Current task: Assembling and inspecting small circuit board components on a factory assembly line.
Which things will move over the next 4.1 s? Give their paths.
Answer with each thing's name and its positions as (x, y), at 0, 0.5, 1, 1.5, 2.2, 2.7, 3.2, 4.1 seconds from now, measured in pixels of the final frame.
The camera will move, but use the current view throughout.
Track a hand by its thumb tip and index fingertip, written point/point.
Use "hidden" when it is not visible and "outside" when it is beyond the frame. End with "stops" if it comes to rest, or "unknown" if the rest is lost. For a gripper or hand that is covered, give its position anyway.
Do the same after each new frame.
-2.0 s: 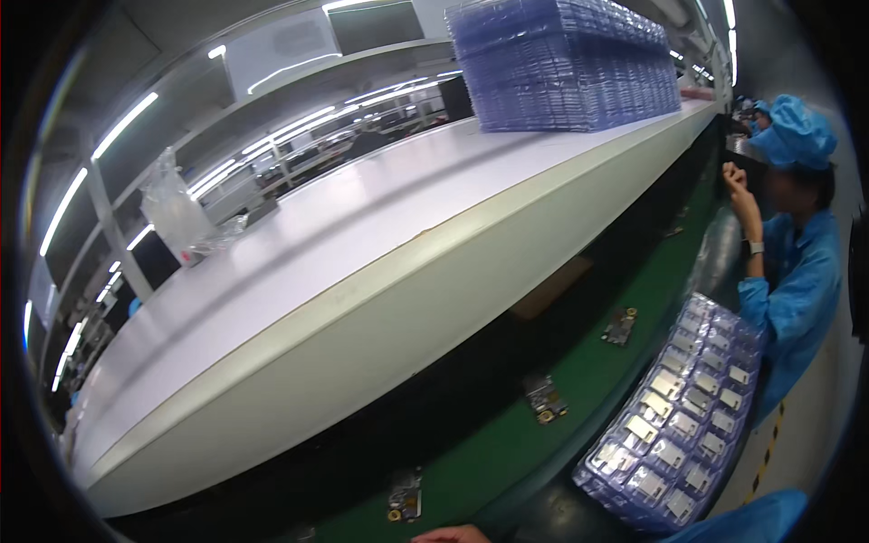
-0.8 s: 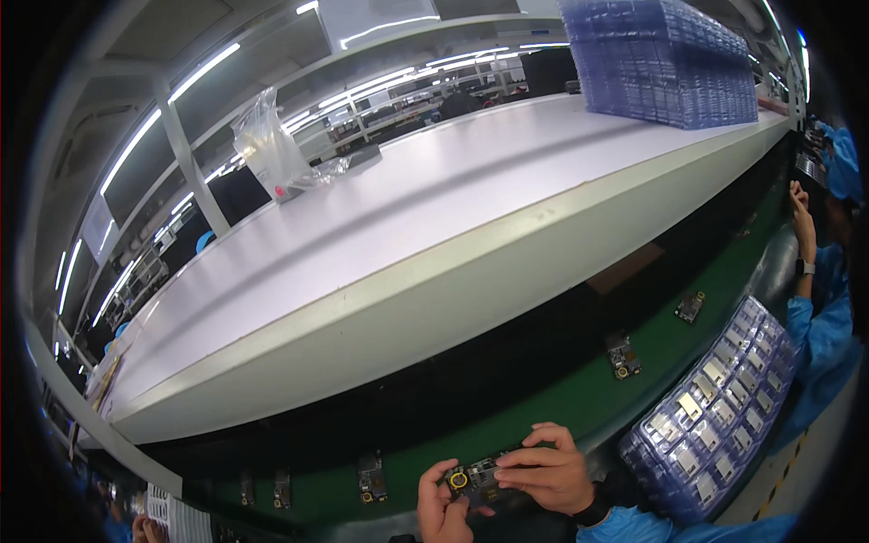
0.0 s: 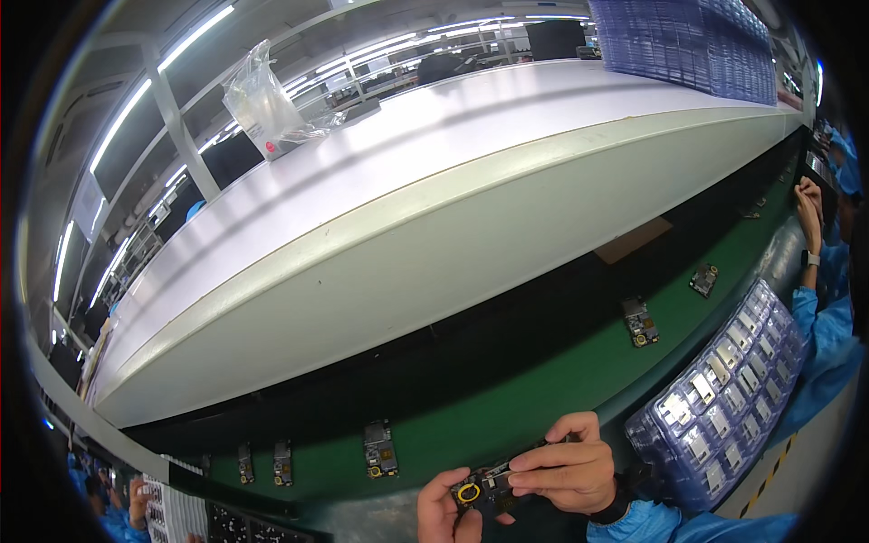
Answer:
small circuit board with yellow ring: (500, 481) (499, 483) (491, 485) (495, 478) (505, 463) (508, 480) (552, 388) (552, 388)
left hand: (475, 506)/(460, 467) (476, 506)/(461, 472) (470, 491)/(451, 478) (470, 493)/(450, 482) (483, 476)/(471, 465) (495, 483)/(492, 479) (463, 448)/(452, 438) (473, 462)/(455, 437)
right hand: (519, 491)/(513, 478) (516, 494)/(513, 482) (506, 499)/(501, 492) (506, 498)/(501, 492) (506, 470)/(510, 454) (495, 495)/(509, 483) (511, 427)/(504, 419) outside/(592, 530)

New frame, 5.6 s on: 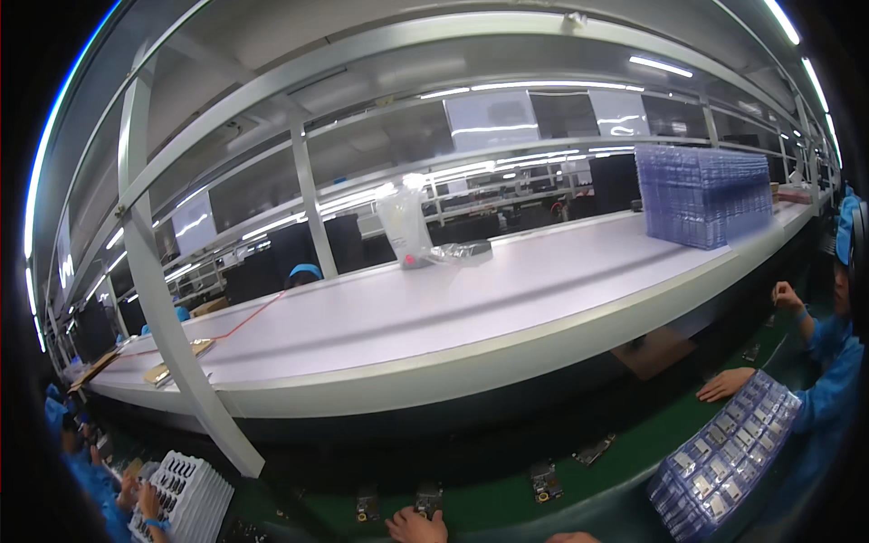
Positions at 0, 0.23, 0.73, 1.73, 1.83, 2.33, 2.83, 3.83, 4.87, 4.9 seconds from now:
small circuit board with yellow ring: (428, 500) (457, 496) (545, 475) (552, 470) (551, 473) (553, 472) (556, 469) (561, 471) (549, 491) (548, 492)
left hand: (431, 511)/(410, 509) (437, 501)/(431, 495) (522, 505)/(521, 486) (533, 507)/(531, 489) (533, 508)/(531, 490) (530, 502)/(530, 490) (533, 500)/(532, 489) (539, 499)/(538, 491) (526, 498)/(518, 487) (526, 499)/(518, 489)
right hand: outside (525, 526)/(520, 519) (555, 492)/(554, 483) unknown

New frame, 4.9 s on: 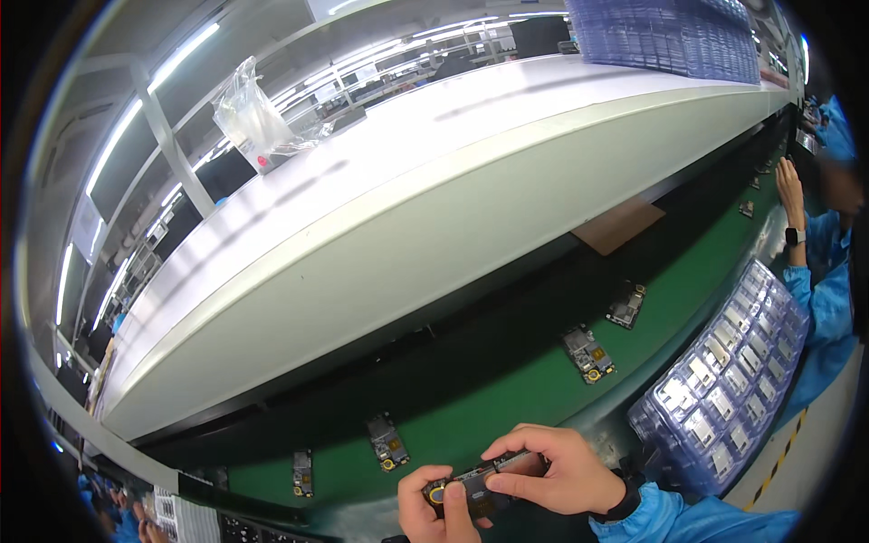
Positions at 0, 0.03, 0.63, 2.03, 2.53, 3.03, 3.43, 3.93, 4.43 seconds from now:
small circuit board with yellow ring: (482, 485) (481, 485) (492, 490) (564, 387) stops
small circuit board with yellow ring: (303, 472) (303, 472) (303, 472) hidden hidden hidden hidden (358, 453) (360, 462)
left hand: (457, 483)/(445, 465) (457, 485)/(445, 468) (455, 486)/(442, 459) (451, 470)/(439, 452) (471, 476)/(463, 452) (460, 479)/(449, 455) (377, 465)/(366, 455) (361, 461)/(338, 459) (372, 459)/(344, 450)
right hand: (497, 479)/(491, 454) (497, 479)/(490, 455) (502, 474)/(491, 445) (511, 410)/(511, 402) outside/(572, 533) (759, 361)/(743, 344) (767, 361)/(760, 350) (469, 519)/(461, 512) (473, 499)/(466, 487)

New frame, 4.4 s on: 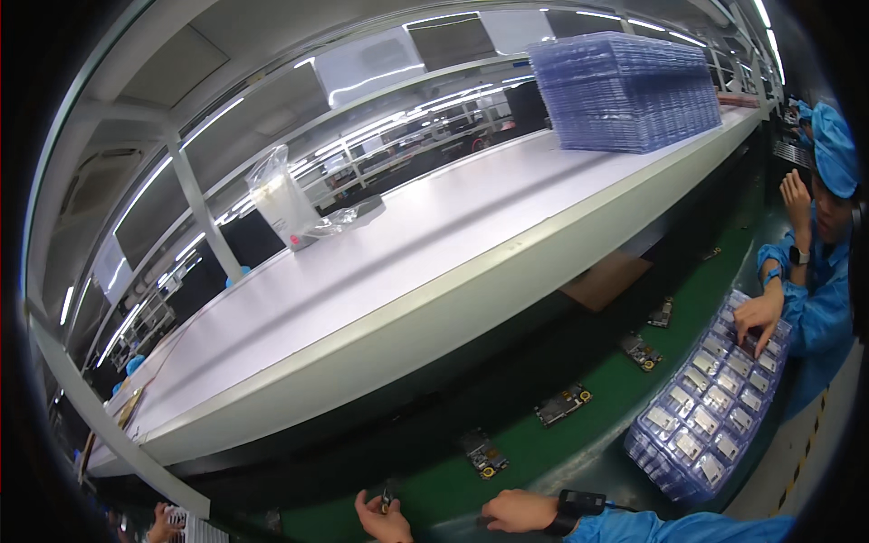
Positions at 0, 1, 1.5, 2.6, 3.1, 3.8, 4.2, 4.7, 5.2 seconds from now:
small circuit board with yellow ring: (386, 500) (474, 500) (475, 504) (468, 509) (467, 509) (480, 502) (489, 510) (493, 516) (487, 517)
small metal shield cover: hidden (487, 486) (487, 493) (477, 499) (476, 498) (495, 494) (485, 500) stops
left hand: (395, 499)/(368, 491) (469, 509)/(462, 483) (474, 515)/(464, 486) (464, 513)/(458, 497) (461, 513)/(454, 498) (476, 504)/(469, 497) (482, 504)/(456, 481) (487, 510)/(439, 476) (481, 507)/(442, 484)
right hand: (491, 528)/(484, 519) (504, 498)/(488, 485) (506, 502)/(487, 490) (498, 504)/(480, 501) (493, 506)/(477, 499) (497, 502)/(496, 489) (498, 504)/(495, 494) (506, 501)/(490, 491) (500, 508)/(488, 492)

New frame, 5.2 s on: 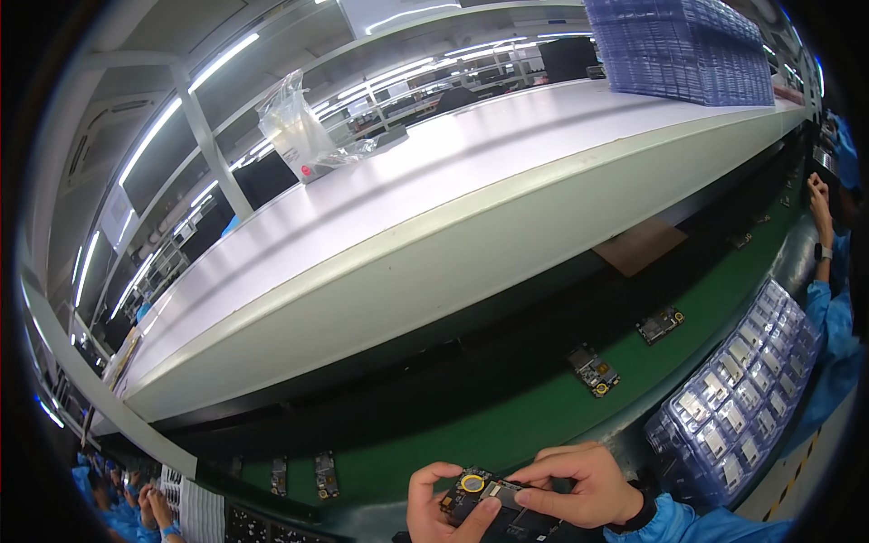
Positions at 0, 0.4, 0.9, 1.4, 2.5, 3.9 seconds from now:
small circuit board with yellow ring: (502, 508) (502, 492) (509, 460) hidden (483, 475) (605, 366)
left hand: (498, 497)/(456, 465) (493, 490)/(455, 459) (479, 483)/(450, 459) (433, 470)/(399, 438) (476, 475)/(458, 454) (496, 452)/(486, 439)
right hand: (520, 499)/(508, 479) (518, 492)/(509, 473) (493, 485)/(485, 474) (479, 489)/(486, 500) (507, 487)/(501, 490) (500, 454)/(496, 448)

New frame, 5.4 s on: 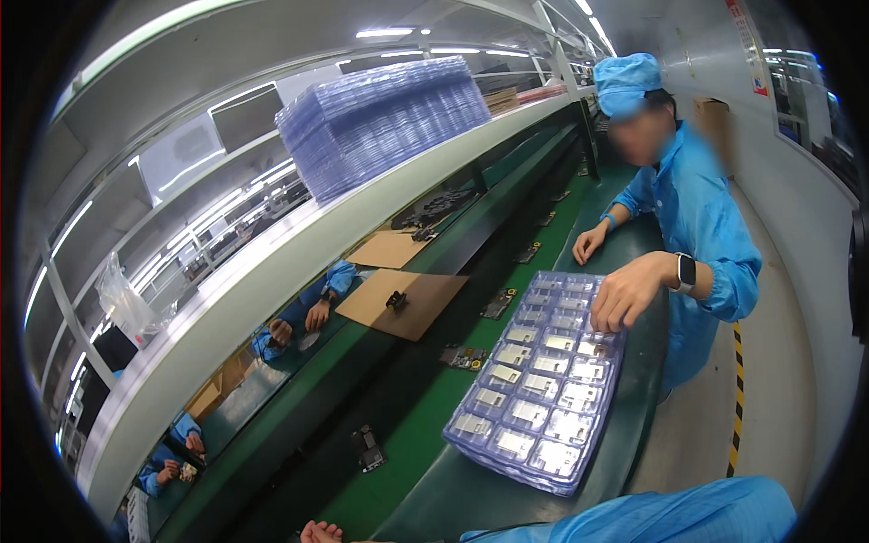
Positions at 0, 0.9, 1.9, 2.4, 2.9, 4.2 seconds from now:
left hand: (313, 525)/(313, 520) (334, 525)/(328, 523) (324, 525)/(318, 519) (326, 531)/(314, 526) (336, 536)/(320, 534) (353, 523)/(329, 517)
right hand: outside outside outside outside outside (471, 462)/(460, 447)

